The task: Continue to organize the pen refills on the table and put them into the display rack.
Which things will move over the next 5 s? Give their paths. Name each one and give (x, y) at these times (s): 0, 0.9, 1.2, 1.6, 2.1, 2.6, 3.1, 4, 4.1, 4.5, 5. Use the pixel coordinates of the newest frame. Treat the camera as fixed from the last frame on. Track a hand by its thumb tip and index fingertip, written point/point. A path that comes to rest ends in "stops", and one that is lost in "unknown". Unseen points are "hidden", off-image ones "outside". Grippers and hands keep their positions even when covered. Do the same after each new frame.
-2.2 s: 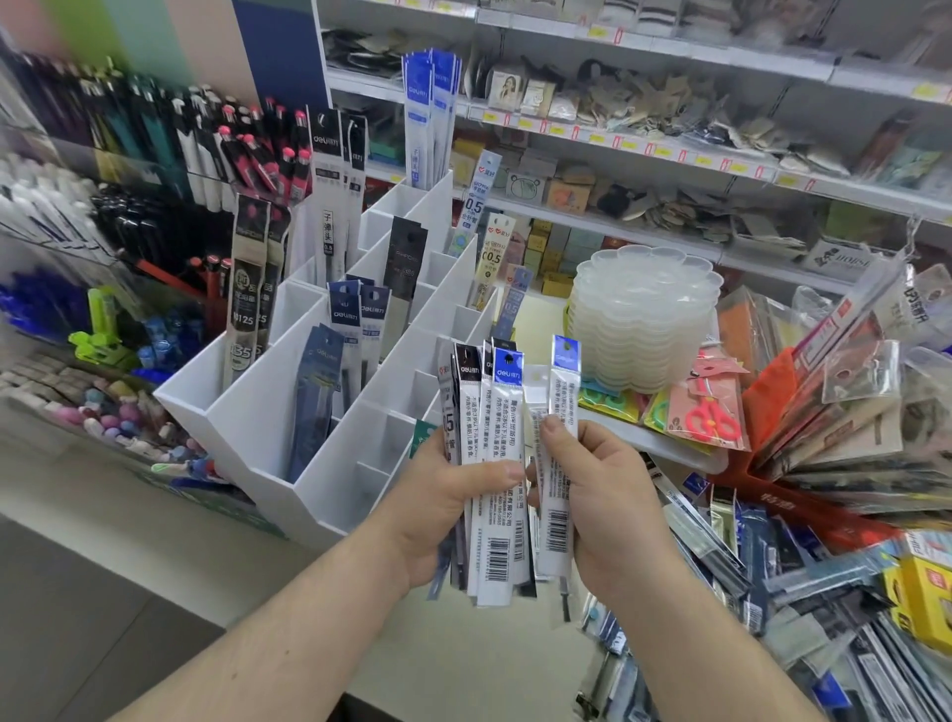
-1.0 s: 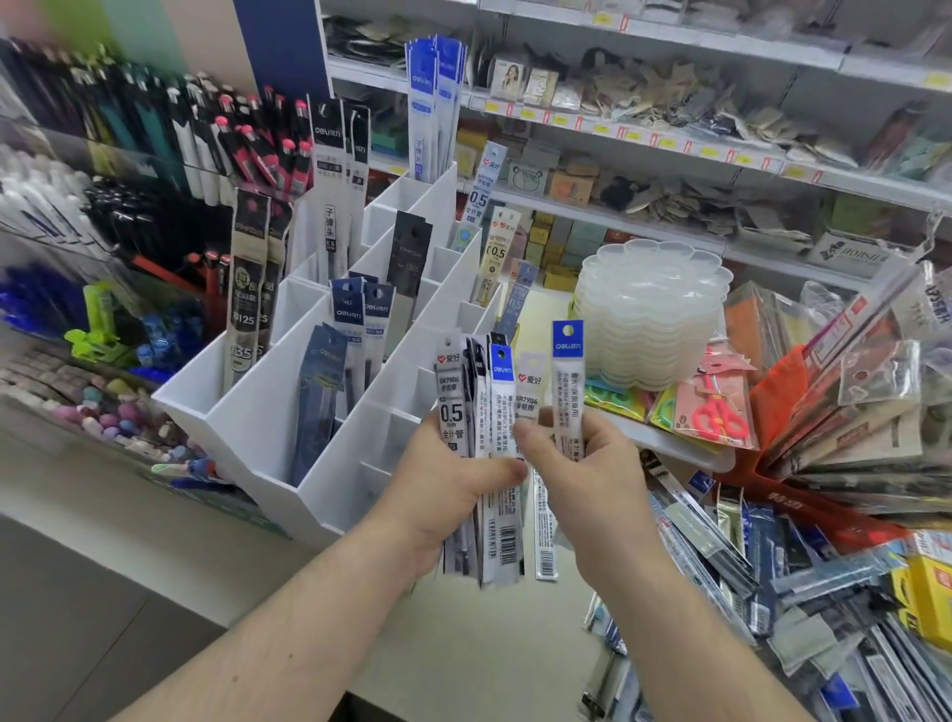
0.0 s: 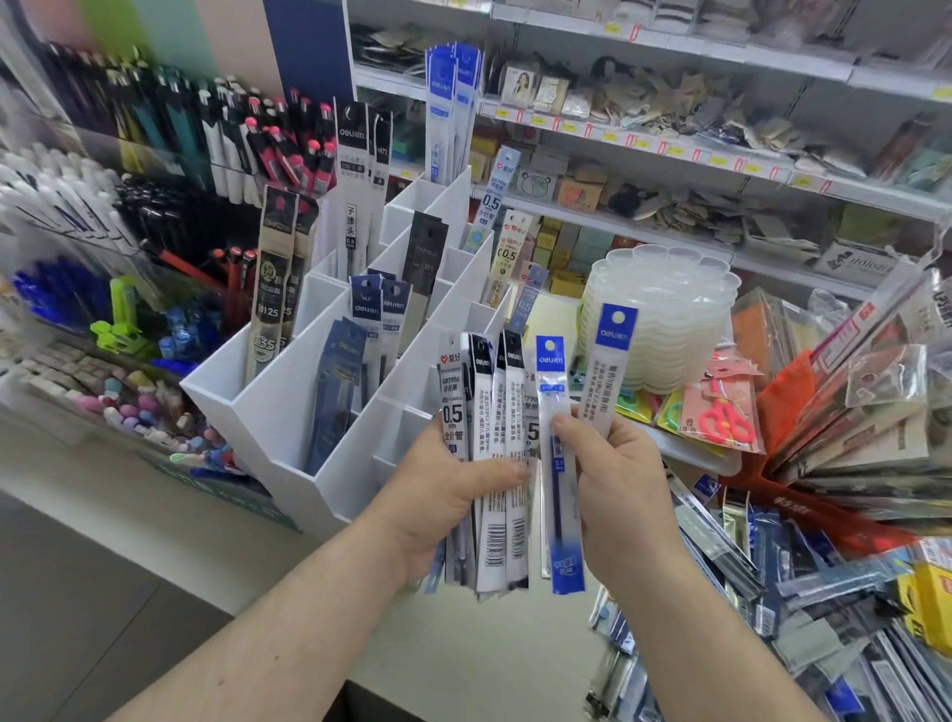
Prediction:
bundle of assorted pen refill packs: (485, 464) (458, 441) (446, 439) (420, 414) (406, 338) (313, 235) (301, 221) (336, 231) (350, 241) (444, 335) (477, 405)
bright blue pen refill packs: (565, 454) (515, 432) (521, 417) (525, 383) (522, 293) (536, 95) (457, 69) (454, 122) (453, 113) stops
white 0.5 refill pack with red logo: (454, 439) (439, 421) (422, 416) (392, 398) (370, 318) (258, 221) (245, 205) (293, 212) (306, 223) (409, 317) (447, 388)
left hand: (530, 479)/(516, 423) (517, 453)/(488, 396) (501, 455)/(469, 394) (468, 429)/(437, 366) (460, 353)/(426, 283) (376, 257)/(325, 174) (366, 242)/(310, 166) (398, 253)/(365, 179) (410, 265)/(378, 188) (489, 361)/(459, 292) (510, 430)/(485, 370)
right hand: (553, 415)/(535, 407) (509, 433)/(496, 425) (518, 417)/(514, 426) (519, 376)/(497, 372) (516, 285)/(495, 282) (519, 108)/(512, 114) (446, 87)/(447, 110) (427, 161)/(444, 180) (441, 160)/(456, 182) (520, 305)/(527, 326) (541, 508)/(542, 498)

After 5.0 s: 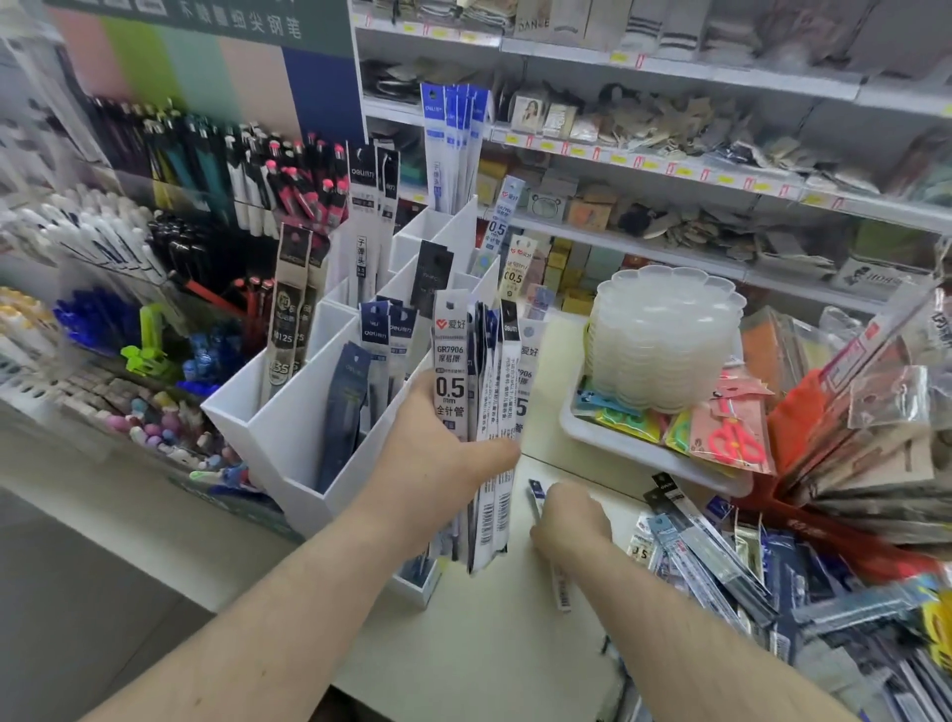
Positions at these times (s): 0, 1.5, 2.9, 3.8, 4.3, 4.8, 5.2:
bundle of assorted pen refill packs: (479, 426) (212, 390) (522, 436) (520, 426) (519, 394) (391, 343) (293, 351)
white refill pack with navy top: (549, 545) (367, 320) (388, 346) stops
clear refill packs with black ends: hidden hidden (564, 430) (592, 418) (629, 388) (546, 267) (455, 276)
white 0.5 refill pack with red logo: (451, 409) (163, 381) (503, 396) (502, 391) (498, 362) (366, 327) (254, 326)
left hand: (511, 450)/(487, 392) (279, 400)/(229, 329) (594, 455)/(607, 422) (551, 450)/(572, 401) (553, 410)/(544, 367) (436, 367)/(409, 297) (343, 359)/(324, 296)
right hand: (549, 528)/(549, 518) (411, 320)/(411, 331) (555, 404)/(551, 400) (571, 367)/(557, 373) (624, 326)/(597, 345) (556, 214)/(552, 239) (455, 214)/(429, 211)

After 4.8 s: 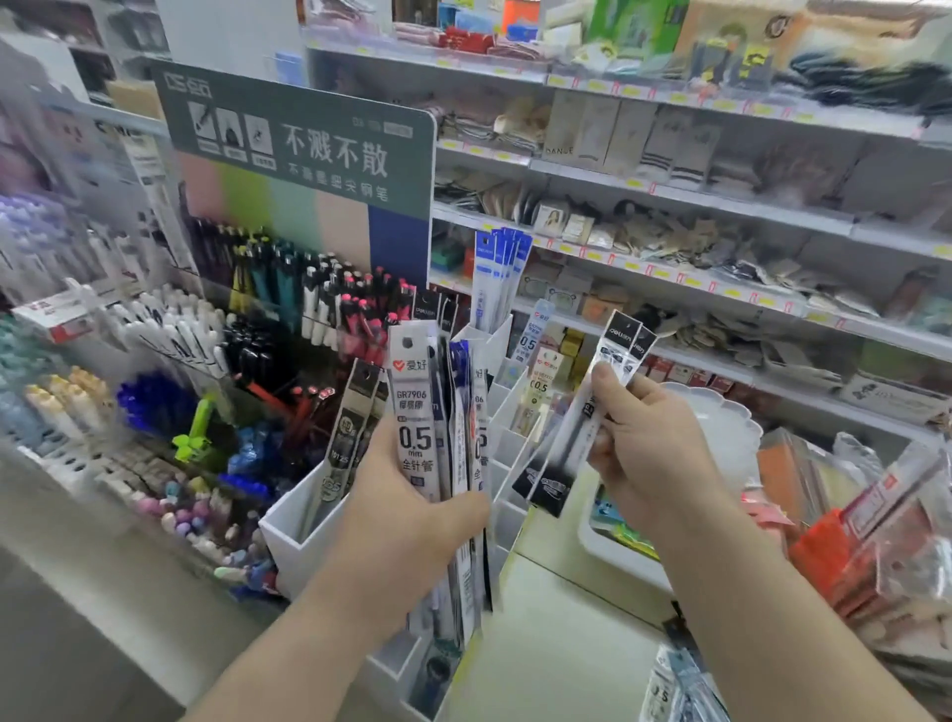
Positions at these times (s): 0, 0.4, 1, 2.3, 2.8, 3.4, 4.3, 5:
bundle of assorted pen refill packs: (442, 479) (355, 485) (307, 454) (302, 456) (329, 449) (344, 459) (556, 552) (551, 560)
clear refill packs with black ends: (585, 414) (505, 421) (451, 302) (475, 365) (432, 339) (431, 347) stops
white 0.5 refill pack with red logo: (421, 463) (325, 460) (276, 436) (272, 439) (296, 434) (317, 440) (550, 536) (538, 543)
left hand: (480, 504)/(464, 440) (402, 499)/(386, 431) (355, 463)/(337, 415) (354, 469)/(334, 417) (376, 463)/(357, 404) (394, 471)/(377, 404) (599, 583)/(582, 510) (594, 574)/(580, 513)
right hand: (594, 365)/(590, 389) (506, 361)/(485, 360) (443, 286)/(453, 316) (460, 354)/(474, 404) (403, 361)/(427, 380) (396, 366)/(434, 386) (579, 506)/(581, 522) (608, 516)/(604, 520)

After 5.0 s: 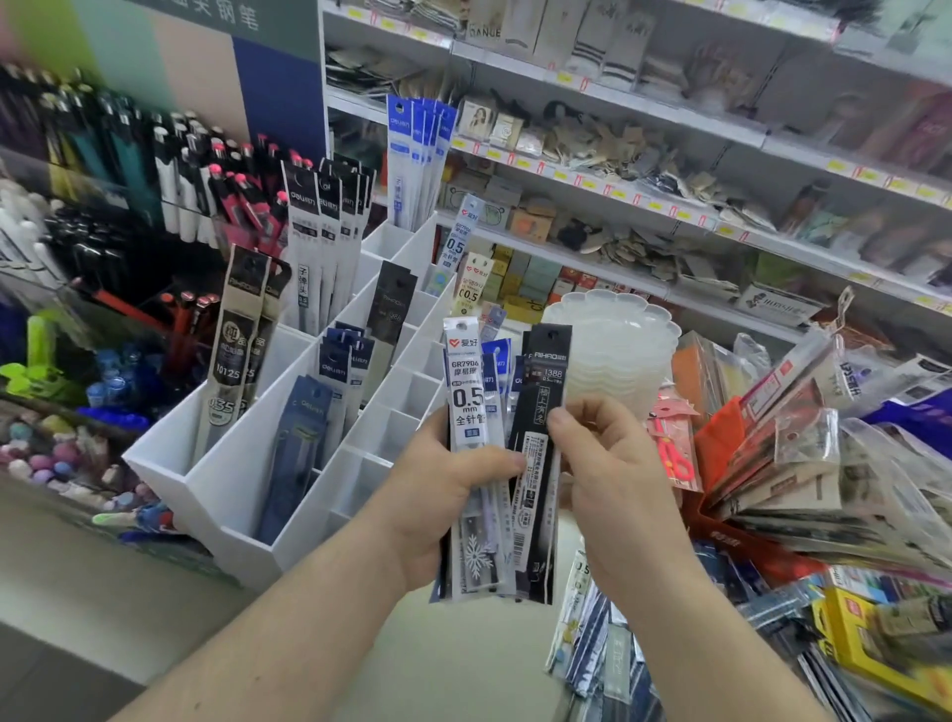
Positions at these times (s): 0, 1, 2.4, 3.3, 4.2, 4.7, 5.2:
bundle of assorted pen refill packs: (488, 464) (479, 468) (448, 453) (387, 427) (142, 356) (196, 353) (256, 363)
clear refill packs with black ends: hidden (552, 473) (527, 456) (467, 423) (368, 205) (303, 256) (298, 253)
black and grey refill packs: (538, 459) (501, 436) (459, 415) (410, 395) (157, 295) (206, 295) (280, 303)
white 0.5 refill pack with red logo: (474, 450) (470, 453) (438, 443) (378, 418) (125, 350) (180, 347) (245, 351)
left hand: (532, 473)/(517, 416) (533, 473)/(526, 431) (507, 475)/(492, 423) (455, 448)/(424, 390) (255, 350)/(190, 312) (292, 355)/(238, 307) (352, 372)/(300, 311)
right hand: (546, 416)/(541, 420) (535, 424)/(536, 414) (520, 418)/(520, 379) (444, 405)/(445, 407) (345, 206)/(351, 227) (305, 294)/(323, 314) (350, 277)/(350, 291)

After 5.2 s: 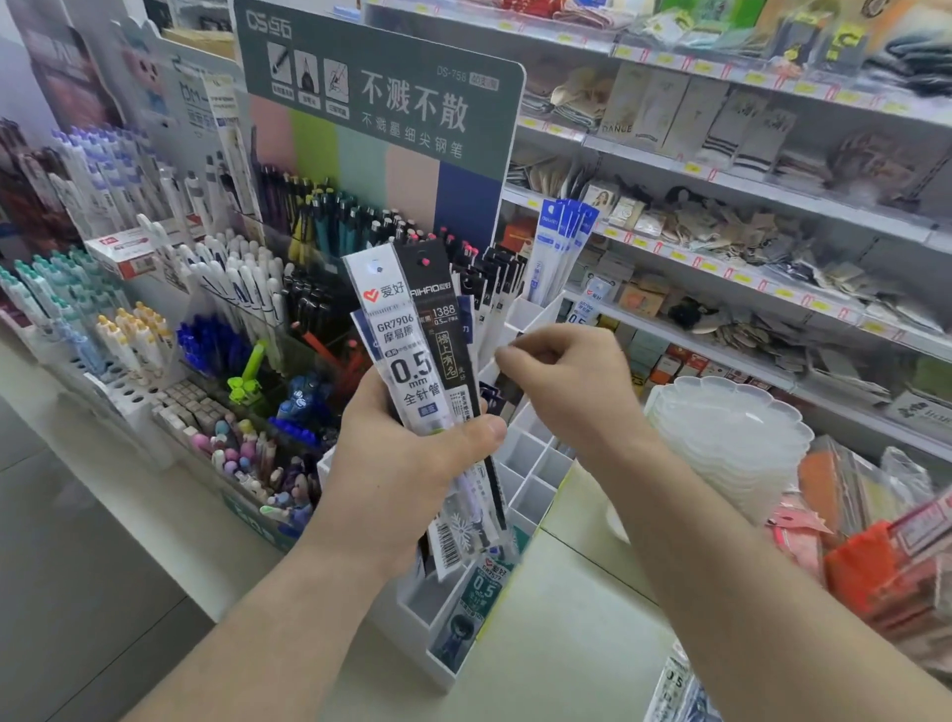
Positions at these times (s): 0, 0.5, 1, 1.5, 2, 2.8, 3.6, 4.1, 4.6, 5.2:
bundle of assorted pen refill packs: (428, 409) (567, 522) (581, 531) (562, 530) (575, 549) (576, 551) (544, 542) (483, 509) (453, 499) (489, 504)
black and grey refill packs: (454, 365) (603, 511) (697, 515) (709, 529) (655, 535) (667, 538) (644, 510) (620, 423) (528, 372) (522, 383)
white 0.5 refill pack with red logo: (422, 399) (559, 506) (577, 515) (552, 508) (577, 534) (580, 536) (546, 527) (483, 490) (449, 483) (490, 485)
left hand: (500, 428)/(465, 372) (620, 554)/(609, 491) (630, 558)/(605, 497) (602, 535)/(585, 500) (635, 593)/(618, 533) (630, 586)/(618, 535) (585, 574)/(578, 521) (547, 534)/(515, 477) (509, 510)/(482, 473) (553, 525)/(520, 482)
right hand: (500, 347)/(497, 358) (584, 486)/(611, 505) (667, 486)/(672, 494) (694, 493)/(695, 495) (646, 481)/(624, 492) (628, 481)/(613, 484) (625, 499)/(618, 492) (605, 425)/(621, 443) (515, 389)/(518, 406) (556, 418)/(556, 428)

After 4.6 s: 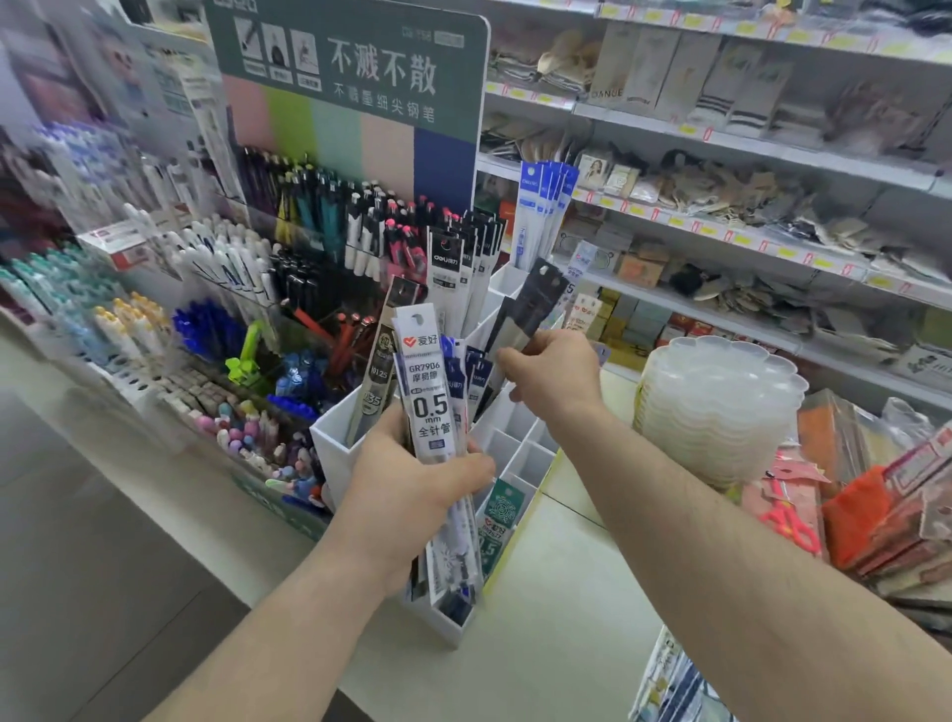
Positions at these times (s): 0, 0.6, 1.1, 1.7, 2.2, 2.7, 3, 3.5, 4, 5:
bundle of assorted pen refill packs: (440, 454) (477, 458) (561, 499) (572, 498) (564, 498) (560, 506) (554, 505) (548, 504) (541, 495) (356, 417)
white 0.5 refill pack with red logo: (436, 439) (477, 441) (572, 482) (682, 483) (699, 478) (673, 475) (675, 467) (649, 457) (642, 453) (548, 366)
clear refill packs with navy tops: hidden hidden hidden (595, 493) (653, 495) (637, 497) (636, 490) (611, 489) (595, 484) (498, 368)
left hand: (495, 462)/(468, 429) (538, 473)/(506, 436) (605, 527)/(596, 464) (628, 520)/(602, 471) (605, 521)/(596, 472) (621, 518)/(597, 457) (600, 507)/(589, 461) (585, 520)/(579, 468) (581, 503)/(567, 446) (415, 425)/(375, 385)
right hand: (503, 353)/(507, 369) (540, 375)/(540, 384) (552, 461)/(584, 470) (655, 450)/(653, 449) (643, 448)/(642, 467) (591, 454)/(602, 439) (604, 451)/(606, 441) (616, 420)/(589, 434) (588, 443)/(582, 456) (498, 359)/(498, 383)

